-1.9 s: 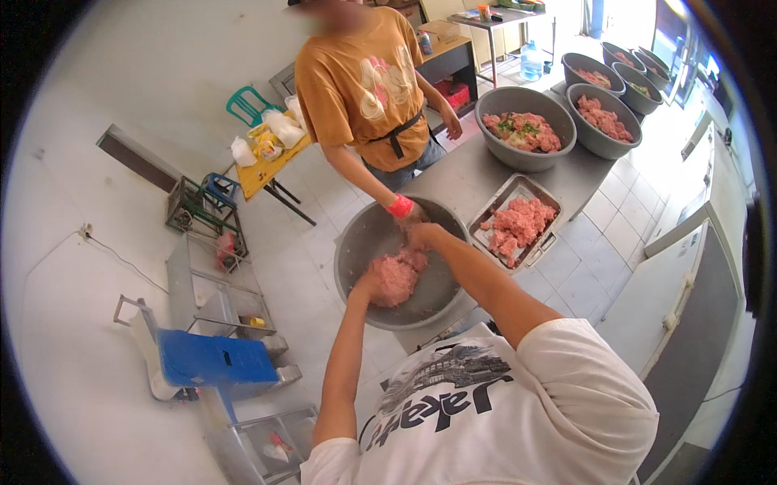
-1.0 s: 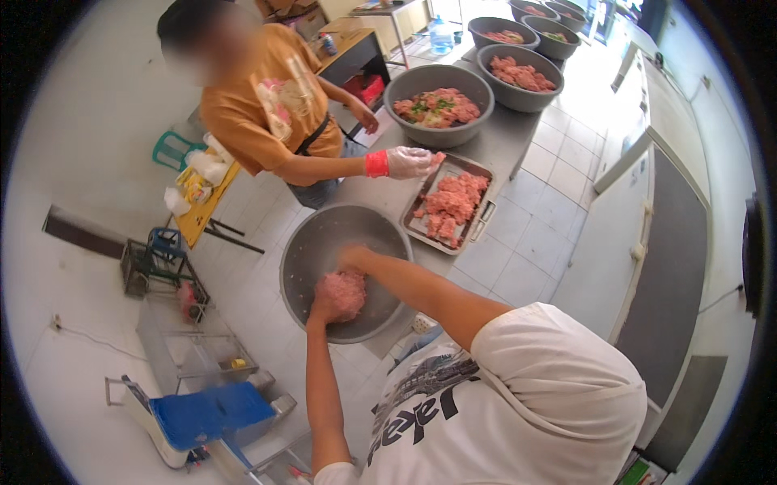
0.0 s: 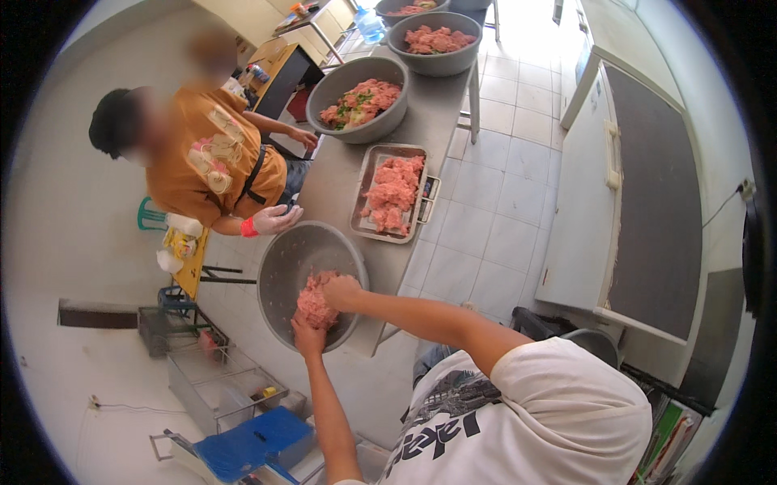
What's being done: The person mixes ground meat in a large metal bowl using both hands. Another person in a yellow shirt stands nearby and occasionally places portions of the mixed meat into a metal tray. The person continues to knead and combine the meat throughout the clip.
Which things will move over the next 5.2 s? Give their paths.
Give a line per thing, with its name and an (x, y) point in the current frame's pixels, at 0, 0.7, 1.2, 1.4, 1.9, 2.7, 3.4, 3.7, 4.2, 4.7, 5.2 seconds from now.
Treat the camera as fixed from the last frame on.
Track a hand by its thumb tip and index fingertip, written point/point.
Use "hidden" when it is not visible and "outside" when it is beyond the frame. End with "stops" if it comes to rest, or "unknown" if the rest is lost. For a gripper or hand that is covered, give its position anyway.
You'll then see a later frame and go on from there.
large lump of pink ground meat: (316, 302) (311, 318) (328, 313) (326, 312) (327, 321) (321, 326) (320, 325) (321, 326) (319, 327) stops
left hand: (325, 321)/(298, 309) (331, 315)/(296, 306) (347, 323)/(304, 307) (347, 320)/(302, 306) (341, 325)/(307, 308) (327, 323)/(303, 321) (336, 331)/(297, 319) (339, 331)/(299, 319) (339, 330)/(296, 320) (336, 331)/(294, 321) (331, 327)/(293, 321)
right hand: (328, 297)/(329, 291) (308, 298)/(313, 294) (319, 285)/(330, 282) (309, 269)/(314, 256) (316, 298)/(320, 293) (316, 310)/(328, 307) (308, 307)/(320, 303) (310, 298)/(320, 297) (313, 298)/(324, 296) stops

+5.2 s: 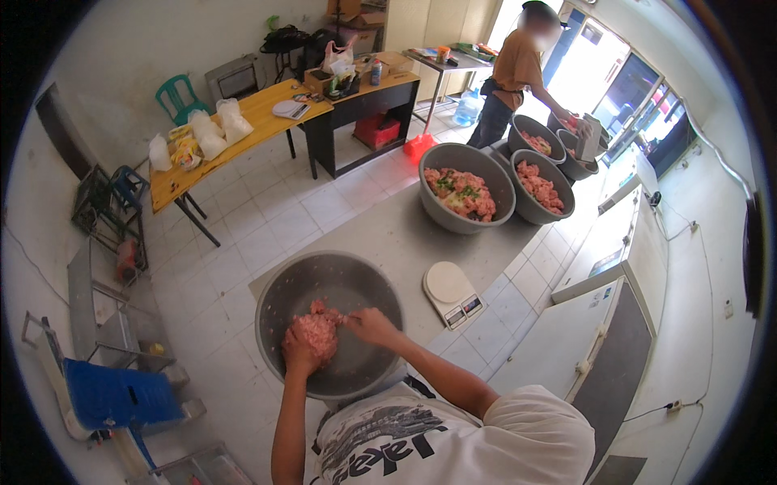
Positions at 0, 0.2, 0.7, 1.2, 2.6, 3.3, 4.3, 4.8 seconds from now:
left hand: (332, 346)/(293, 318) (332, 346)/(293, 317) (332, 344)/(294, 316) (340, 351)/(307, 318) (338, 362)/(304, 319) (346, 362)/(308, 324) (347, 360)/(312, 323) (342, 352)/(303, 318)
right hand: (345, 321)/(350, 320) (347, 320)/(351, 318) (351, 319)/(355, 321) (351, 318)/(360, 317) (351, 317)/(359, 314) (335, 328)/(339, 327) (338, 338)/(342, 330) (334, 317)/(344, 317)

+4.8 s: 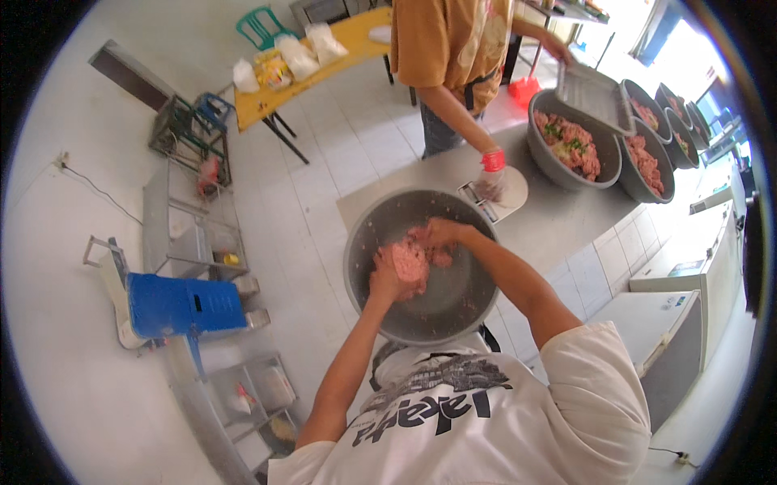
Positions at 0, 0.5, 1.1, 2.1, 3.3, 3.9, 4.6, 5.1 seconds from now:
left hand: (421, 286)/(389, 245) (431, 281)/(401, 243) (427, 288)/(410, 247) (429, 292)/(396, 255) (426, 284)/(394, 248) (424, 295)/(392, 257) (422, 280)/(399, 247) (428, 285)/(402, 245)
right hand: (420, 249)/(430, 250) (421, 259)/(424, 251) (439, 261)/(438, 255) (404, 249)/(409, 240) (412, 250)/(418, 247) (419, 265)/(423, 263) (415, 252)/(416, 246) (434, 228)/(443, 221)

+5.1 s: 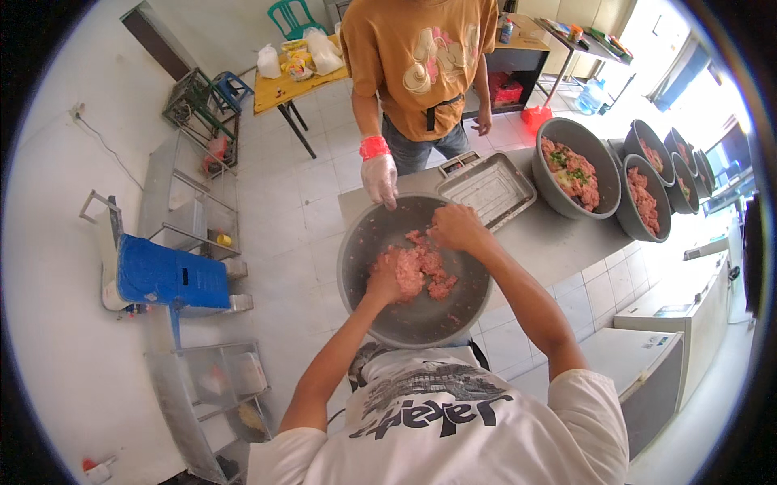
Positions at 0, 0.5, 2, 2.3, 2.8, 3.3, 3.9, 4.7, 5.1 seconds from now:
left hand: (415, 290)/(396, 247) (420, 286)/(394, 251) (396, 298)/(397, 247) (398, 295)/(396, 245) (407, 298)/(393, 247) (394, 304)/(393, 248) (403, 297)/(393, 249) (417, 282)/(401, 252) (416, 281)/(401, 251)
right hand: (429, 233)/(439, 228) (407, 248)/(412, 244) (417, 260)/(419, 262) (412, 251)/(411, 237) (415, 257)/(414, 248) (413, 263)/(418, 254) (413, 263)/(420, 254) (410, 261)/(412, 251) (408, 260)/(412, 256)

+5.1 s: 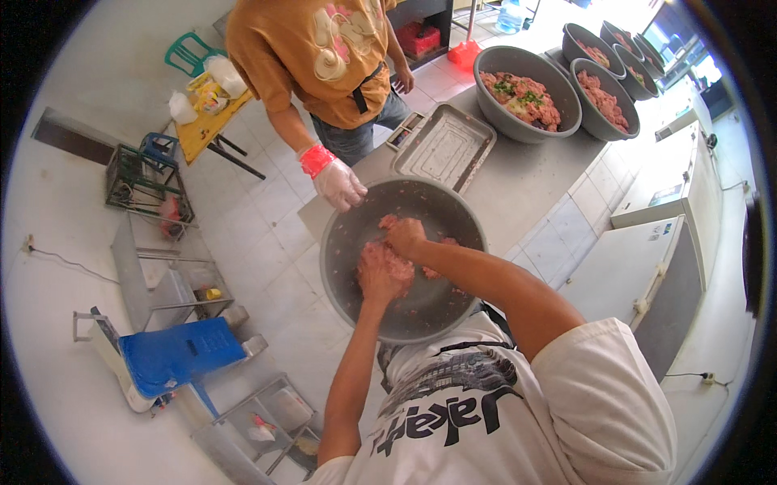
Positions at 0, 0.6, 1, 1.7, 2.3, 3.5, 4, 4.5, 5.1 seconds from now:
large lump of pink ground meat: (388, 268) (387, 272) (391, 272) (393, 267) (382, 274) (386, 268) (377, 283) (391, 272) (390, 268)
small metal knife: hidden hidden hidden hidden hidden (413, 234) (403, 241) (393, 248) (401, 244)
left hand: (409, 266)/(382, 243) (404, 278)/(368, 252) (404, 286)/(376, 251) (398, 272)/(369, 245) (416, 261)/(382, 245) (406, 265)/(365, 253) (407, 266)/(370, 255) (417, 274)/(376, 259) (413, 270)/(369, 256)
right hand: (392, 247)/(394, 242) (414, 243)/(422, 226) (408, 267)/(411, 263) (386, 250)/(383, 242) (396, 259)/(398, 246) (416, 240)/(418, 236) (383, 264)/(385, 257) (394, 253)/(398, 249) (411, 244)/(412, 239)

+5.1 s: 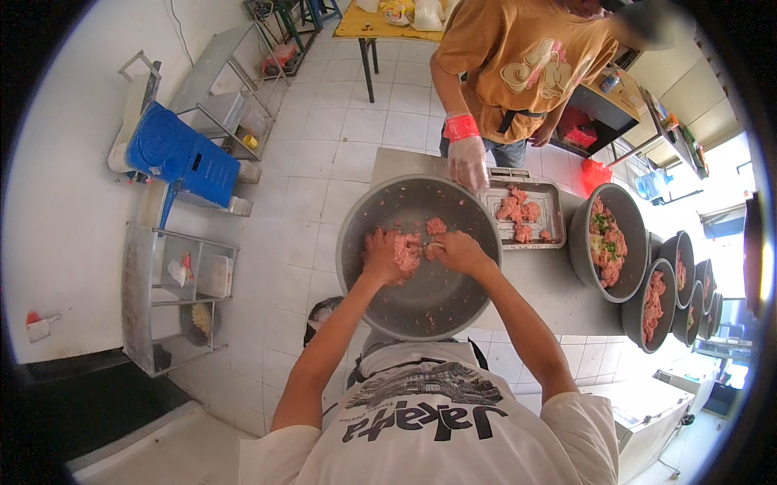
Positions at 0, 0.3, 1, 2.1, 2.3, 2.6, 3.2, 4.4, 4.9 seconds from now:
large lump of pink ground meat: (402, 252) (403, 253) (402, 256) (373, 251) (373, 251) (373, 251) (373, 251) (396, 262) (398, 261)
small metal knife: (427, 245) hidden hidden (451, 265) (448, 267) (443, 273) (439, 283) (434, 263) hidden
left hand: (414, 271)/(394, 230) (413, 274)/(396, 235) (415, 274)/(396, 240) (431, 265)/(424, 255) (431, 263)/(419, 258) (429, 271)/(415, 267) (427, 279)/(422, 266) (394, 266)/(389, 233) (399, 281)/(393, 233)
right hand: (434, 252)/(438, 250) (418, 247)/(426, 244) (436, 233)/(439, 236) (462, 277)/(466, 269) (458, 280)/(465, 275) (451, 285)/(458, 283) (443, 295)/(451, 292) (448, 275)/(450, 272) (426, 268)/(430, 269)

